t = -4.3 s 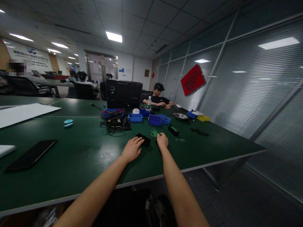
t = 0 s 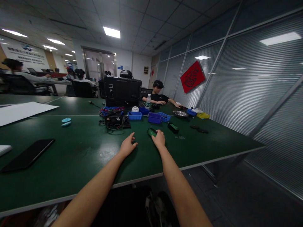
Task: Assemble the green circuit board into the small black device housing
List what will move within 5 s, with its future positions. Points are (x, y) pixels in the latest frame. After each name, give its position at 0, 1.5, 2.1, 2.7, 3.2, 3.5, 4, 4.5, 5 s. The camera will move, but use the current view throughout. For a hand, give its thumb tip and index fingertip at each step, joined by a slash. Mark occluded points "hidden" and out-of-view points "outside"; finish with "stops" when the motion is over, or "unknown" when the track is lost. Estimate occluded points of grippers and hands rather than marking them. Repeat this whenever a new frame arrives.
small black device housing: (152, 133) (141, 136) (131, 134) (120, 135) (72, 135) (65, 135) (83, 135) (124, 135) (137, 135)
left hand: (136, 144)/(134, 133) (137, 139)/(133, 132) (130, 140)/(126, 130) (117, 142)/(111, 131) (76, 139)/(59, 134) (70, 137)/(49, 135) (86, 139)/(76, 133) (125, 140)/(120, 134) (133, 143)/(133, 133)
right hand: (153, 136)/(157, 131) (147, 133)/(146, 132) (143, 137)/(142, 136) (145, 136)/(144, 135) (145, 136)/(144, 136) (146, 136)/(144, 135) (145, 137)/(144, 136) (145, 137)/(144, 136) (137, 139)/(141, 131)

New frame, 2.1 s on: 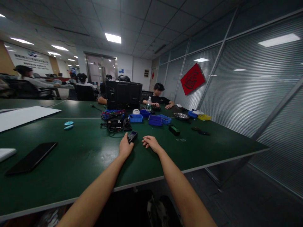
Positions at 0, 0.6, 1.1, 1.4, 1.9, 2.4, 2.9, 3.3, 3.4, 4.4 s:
small black device housing: (132, 137) (121, 137) (75, 138) (68, 138) (85, 138) (125, 138) (138, 138) (138, 137) (139, 138) (156, 133)
left hand: (131, 143)/(127, 133) (118, 144)/(112, 133) (78, 142)/(62, 137) (73, 140)/(52, 138) (87, 142)/(79, 136) (126, 143)/(122, 136) (134, 146)/(134, 135) (132, 145)/(131, 135) (132, 145)/(131, 135) (133, 145)/(133, 136)
right hand: (144, 139)/(143, 138) (146, 138)/(145, 138) (146, 139)/(145, 138) (147, 139)/(145, 138) (146, 139)/(145, 138) (146, 139)/(145, 138) (138, 141)/(142, 133) (139, 143)/(142, 131) (140, 143)/(143, 131) (156, 136)/(161, 133)

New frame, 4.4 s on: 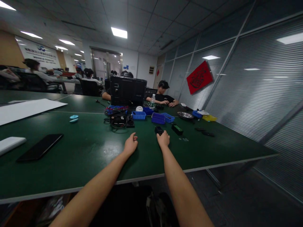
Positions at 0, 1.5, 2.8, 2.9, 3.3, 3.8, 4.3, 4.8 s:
small black device housing: (159, 131) (154, 133) (154, 133) (154, 133) (154, 133) (155, 133) (164, 132) (151, 132)
right hand: (158, 134)/(164, 131) (160, 124)/(170, 118) (156, 131)/(163, 124) (159, 130)/(165, 121) (167, 116)/(174, 107) (155, 137)/(159, 130) (163, 136)/(169, 132) (154, 133)/(157, 127)

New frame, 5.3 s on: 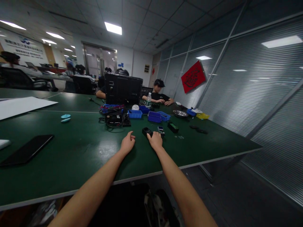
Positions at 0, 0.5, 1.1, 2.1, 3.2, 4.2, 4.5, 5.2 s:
green circuit board: (161, 131) (161, 131) (160, 132) (153, 132) (148, 132) (142, 136) (148, 132) (139, 132)
small black device housing: (147, 132) (144, 134) (143, 136) (141, 136) (143, 139) (142, 139) (147, 134) (138, 134)
left hand: (133, 139)/(133, 132) (132, 139)/(133, 131) (144, 145)/(145, 134) (142, 145)/(145, 139) (140, 143)/(137, 130) (137, 141)/(134, 129) (134, 139)/(131, 129) (133, 136)/(132, 128)
right hand: (148, 134)/(152, 133) (145, 136)/(150, 133) (164, 129)/(167, 130) (152, 133)/(156, 134) (151, 135)/(152, 130) (145, 138)/(146, 130) (149, 137)/(151, 131) (140, 135)/(144, 131)

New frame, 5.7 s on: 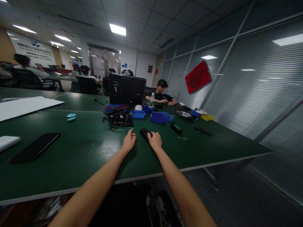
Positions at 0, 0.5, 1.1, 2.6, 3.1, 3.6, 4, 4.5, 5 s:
small black device housing: (146, 134) (145, 134) (137, 135) (74, 131) (115, 133) (138, 135) (138, 133) (160, 130) (161, 130)
left hand: (134, 137)/(133, 129) (134, 137)/(133, 129) (141, 139)/(136, 129) (80, 134)/(72, 133) (118, 137)/(112, 130) (135, 142)/(132, 130) (131, 139)/(128, 129) stops
right hand: (148, 134)/(150, 134) (148, 133)/(148, 135) (144, 134)/(141, 136) (147, 134)/(146, 135) (147, 134)/(146, 135) (145, 134)/(146, 131) (137, 138)/(143, 128) (159, 133)/(164, 132) (159, 133)/(165, 132)

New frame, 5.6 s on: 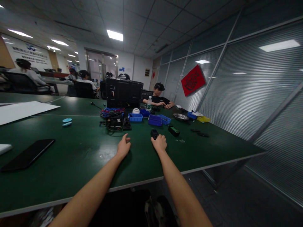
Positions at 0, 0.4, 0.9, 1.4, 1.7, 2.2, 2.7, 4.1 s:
green circuit board: hidden hidden (155, 134) (155, 134) (155, 134) (155, 135) (146, 137) (147, 131)
small black device housing: (155, 134) (155, 134) (147, 131) (137, 143) (138, 143) stops
left hand: (128, 143)/(127, 134) (129, 144)/(128, 134) (129, 143)/(128, 134) (131, 143)/(130, 135) (136, 142)/(132, 134) (136, 145)/(133, 136) stops
right hand: (152, 137)/(159, 136) (153, 137)/(158, 137) (149, 133)/(148, 133) (143, 137)/(140, 138) (142, 137)/(142, 144) (157, 134)/(158, 137) (147, 139)/(151, 135) (151, 133)/(151, 132)

